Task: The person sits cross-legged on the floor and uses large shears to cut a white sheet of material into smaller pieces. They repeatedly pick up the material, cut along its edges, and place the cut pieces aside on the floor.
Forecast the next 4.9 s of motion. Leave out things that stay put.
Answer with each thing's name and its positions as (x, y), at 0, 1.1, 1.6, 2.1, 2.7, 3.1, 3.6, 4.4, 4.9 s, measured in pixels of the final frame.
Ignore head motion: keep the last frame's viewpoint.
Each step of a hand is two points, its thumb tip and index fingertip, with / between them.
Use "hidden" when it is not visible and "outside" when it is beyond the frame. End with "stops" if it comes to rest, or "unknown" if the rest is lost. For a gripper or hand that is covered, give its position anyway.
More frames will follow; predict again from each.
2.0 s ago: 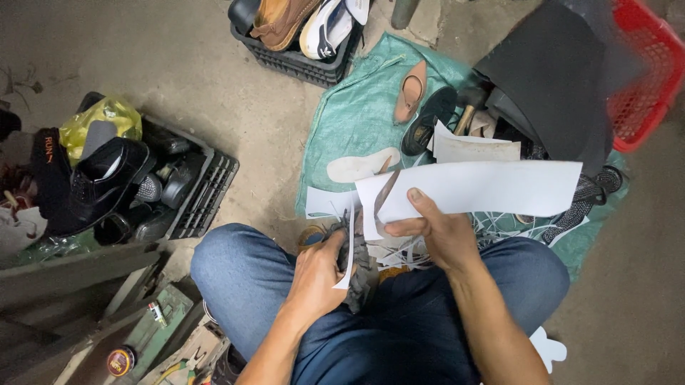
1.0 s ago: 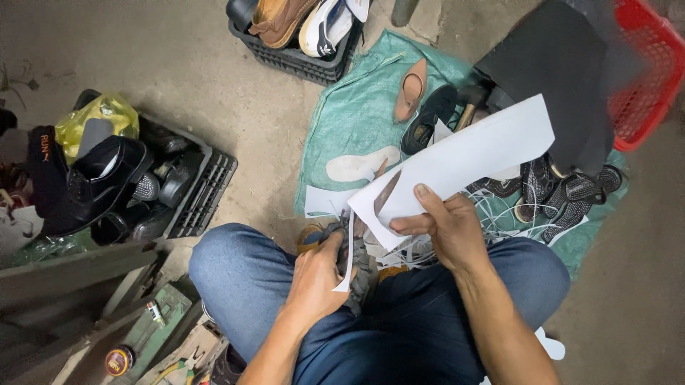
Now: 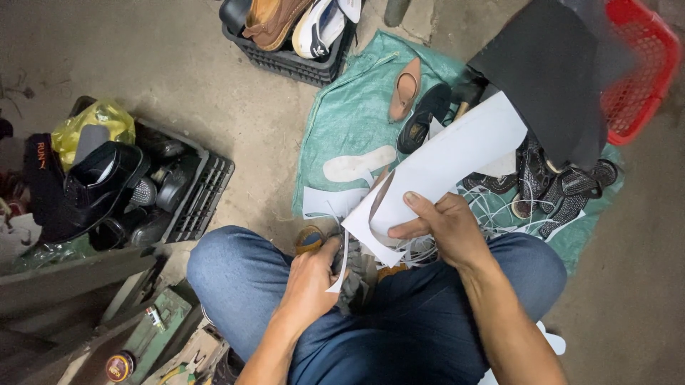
white insole-shaped sheet: (439, 171) (410, 187) (408, 191) (410, 189) (401, 191) (401, 190) (401, 192) (395, 199) (392, 201)
right hand: (405, 199)/(393, 203) (415, 185)/(402, 189) (412, 191)/(402, 192) (408, 197)/(400, 199) (411, 190)/(401, 190) (408, 194)/(398, 194) (404, 200)/(399, 210) (407, 192)/(403, 197) (405, 196)/(397, 192)

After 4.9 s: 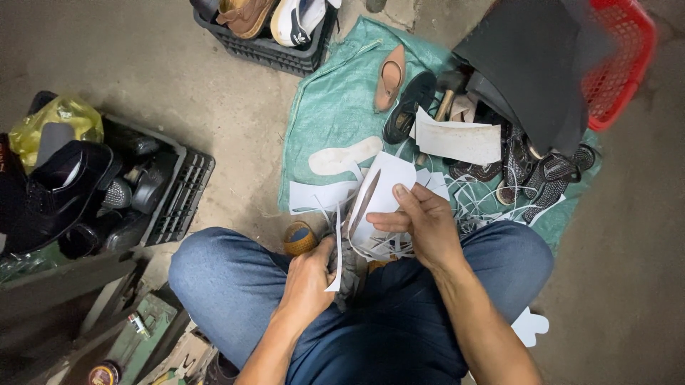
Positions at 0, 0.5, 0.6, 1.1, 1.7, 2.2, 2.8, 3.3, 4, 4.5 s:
large shears with cloth-wrapped handles: (348, 227) (349, 226) (348, 226) (350, 227) (350, 226) (351, 227) (354, 231) (355, 232) (358, 235) (357, 237)
white insole-shaped sheet: (382, 195) (380, 198) (379, 199) (381, 201) (380, 213) (390, 211) (397, 217) (402, 224) stops
narrow white scrap strip: (338, 250) (341, 250) (341, 250) (343, 250) (340, 251) (340, 254) (340, 257) (340, 259) (338, 264) (337, 265)
left hand: (337, 268)/(340, 246) (334, 269)/(338, 244) (336, 268)/(339, 246) (338, 268)/(341, 246) (338, 265)/(339, 248) (335, 270)/(340, 253) (336, 272)/(344, 253) (333, 273)/(342, 250) (331, 280)/(339, 268) (327, 280)/(343, 257)
right hand: (396, 189)/(387, 185) (389, 196)/(389, 206) (389, 196)/(390, 207) (384, 204)/(380, 206) (386, 207)/(382, 211) (396, 207)/(397, 220) (401, 210)/(407, 225) (400, 216)/(431, 228) (405, 214)/(436, 221) (402, 220)/(419, 225)

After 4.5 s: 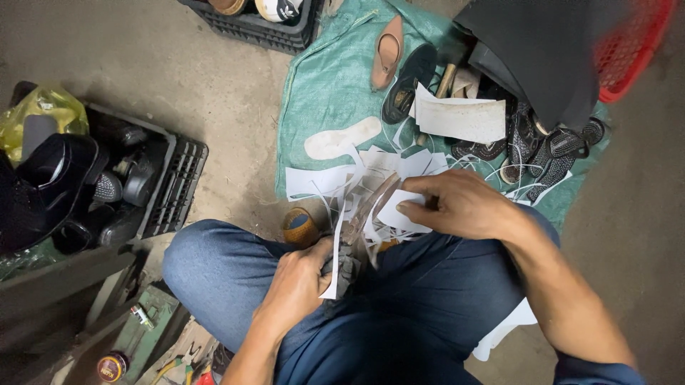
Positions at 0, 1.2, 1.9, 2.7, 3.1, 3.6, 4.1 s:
large shears with cloth-wrapped handles: (355, 227) (335, 145) (320, 101) (326, 117) (325, 119) (325, 123) (326, 127)
white insole-shaped sheet: (404, 212) (431, 163) (391, 120) (405, 134) (406, 136) stops
narrow white scrap strip: (335, 257) (314, 167) (297, 123) (306, 133) (304, 134) (305, 137) (303, 142)
left hand: (325, 272)/(341, 248) (326, 193)/(340, 164) (301, 144)/(310, 114) (304, 153)/(310, 123) (295, 158)/(309, 123) (297, 161)/(309, 124) (294, 163)/(307, 128)
right hand: (401, 209)/(419, 214) (427, 97)/(432, 100) (379, 74)/(362, 64) (381, 95)/(364, 88) (383, 101)/(381, 97) (383, 99)/(364, 95) (386, 104)/(420, 108)

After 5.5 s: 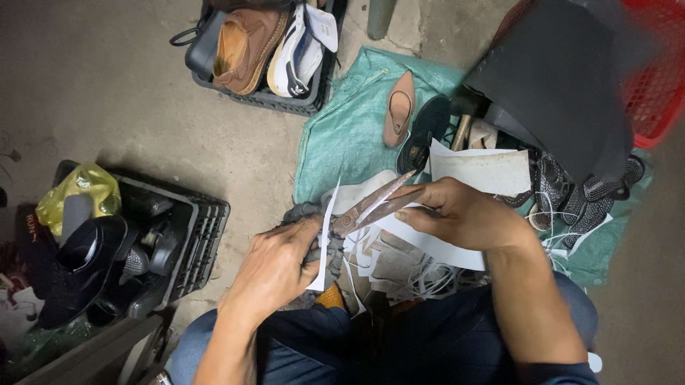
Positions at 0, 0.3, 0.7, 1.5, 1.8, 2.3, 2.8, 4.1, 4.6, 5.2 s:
large shears with cloth-wrapped handles: (346, 222) (346, 222) (285, 216) (290, 251) (338, 265) (300, 230) (322, 225) (335, 223) (313, 221) (326, 239)
white insole-shaped sheet: (430, 240) (430, 239) (410, 214) (614, 278) (514, 257) (659, 281) hidden hidden hidden hidden
white sheet with traced outline: hidden hidden hidden hidden hidden hidden hidden hidden (448, 158) (391, 250)
narrow white scrap strip: (324, 236) (324, 235) (272, 231) (274, 283) (320, 311) (287, 274) (305, 257) (321, 237) (303, 241) (313, 253)
left hand: (308, 258)/(322, 222) (310, 255)/(320, 234) (296, 260)/(298, 236) (308, 280)/(305, 264) (367, 308)/(361, 277) (325, 254)/(317, 253) (332, 270)/(328, 247) (319, 265)/(309, 262) (312, 260)/(309, 237) (328, 271)/(326, 253)
right hand: (396, 215)/(374, 219) (396, 212)/(374, 218) (400, 170)/(386, 150) outside (604, 275)/(613, 243) outside (507, 384)/(510, 383) (339, 207)/(344, 213) (454, 204)/(468, 191) (396, 287)/(430, 239)

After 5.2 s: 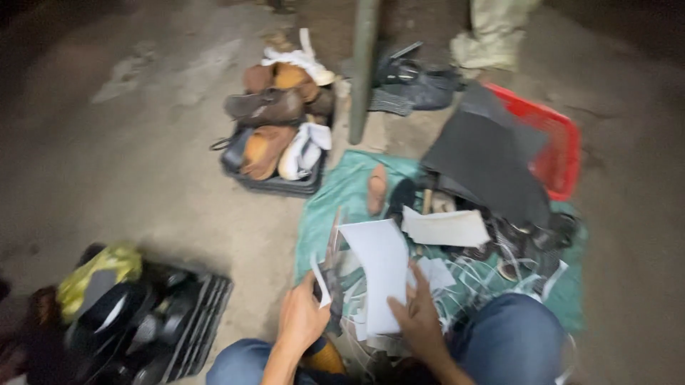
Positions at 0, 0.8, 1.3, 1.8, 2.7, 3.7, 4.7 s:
large shears with cloth-wrapped handles: (330, 267) (329, 282) (348, 284) (334, 274) (363, 298) (387, 288) (388, 291)
white sheet with traced outline: (382, 273) (456, 215) (450, 209) (423, 237) (493, 215) (478, 233) (484, 244)
narrow white scrap strip: (320, 280) (321, 295) (334, 299) (321, 300) (350, 300) (370, 299) (374, 300)
left hand: (333, 293)/(330, 281) (325, 311)/(328, 307) (369, 309)/(367, 296) (361, 294)/(358, 285) (381, 329)/(373, 305) (392, 332)/(382, 304) (392, 325)/(388, 300)
right hand: (389, 301)/(411, 262) (429, 260)/(438, 234) (409, 257)/(428, 231) (391, 283)/(417, 240) (416, 260)/(465, 226) (406, 255)/(466, 232) (407, 263)/(467, 240)

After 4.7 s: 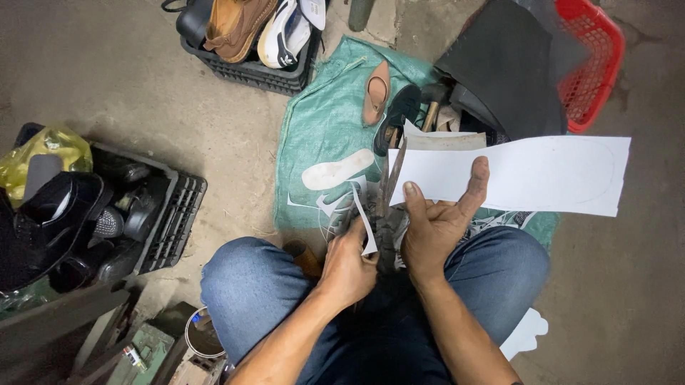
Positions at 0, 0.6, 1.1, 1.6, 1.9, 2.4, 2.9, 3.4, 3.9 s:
large shears with cloth-wrapped handles: (382, 214) (380, 212) (379, 212) (379, 212) (380, 214) (379, 219) (377, 221) (372, 224) (369, 223)
white sheet with traced outline: (512, 175) (515, 170) (513, 170) (522, 166) (526, 157) (530, 133) (513, 127) (495, 136) (476, 146)
left hand: (381, 249)/(381, 223) (375, 249)/(371, 230) (378, 251)/(371, 227) (371, 254)/(367, 225) (368, 256)/(365, 228) (360, 258)/(361, 241) (357, 258)/(360, 233) stops
right hand: (412, 186)/(491, 168) (414, 187)/(496, 163) (414, 194)/(495, 164) (422, 197)/(499, 167) (424, 198)/(496, 161) (433, 202)/(482, 150) (434, 210)/(473, 151) (422, 215)/(457, 156) (411, 220)/(442, 159)

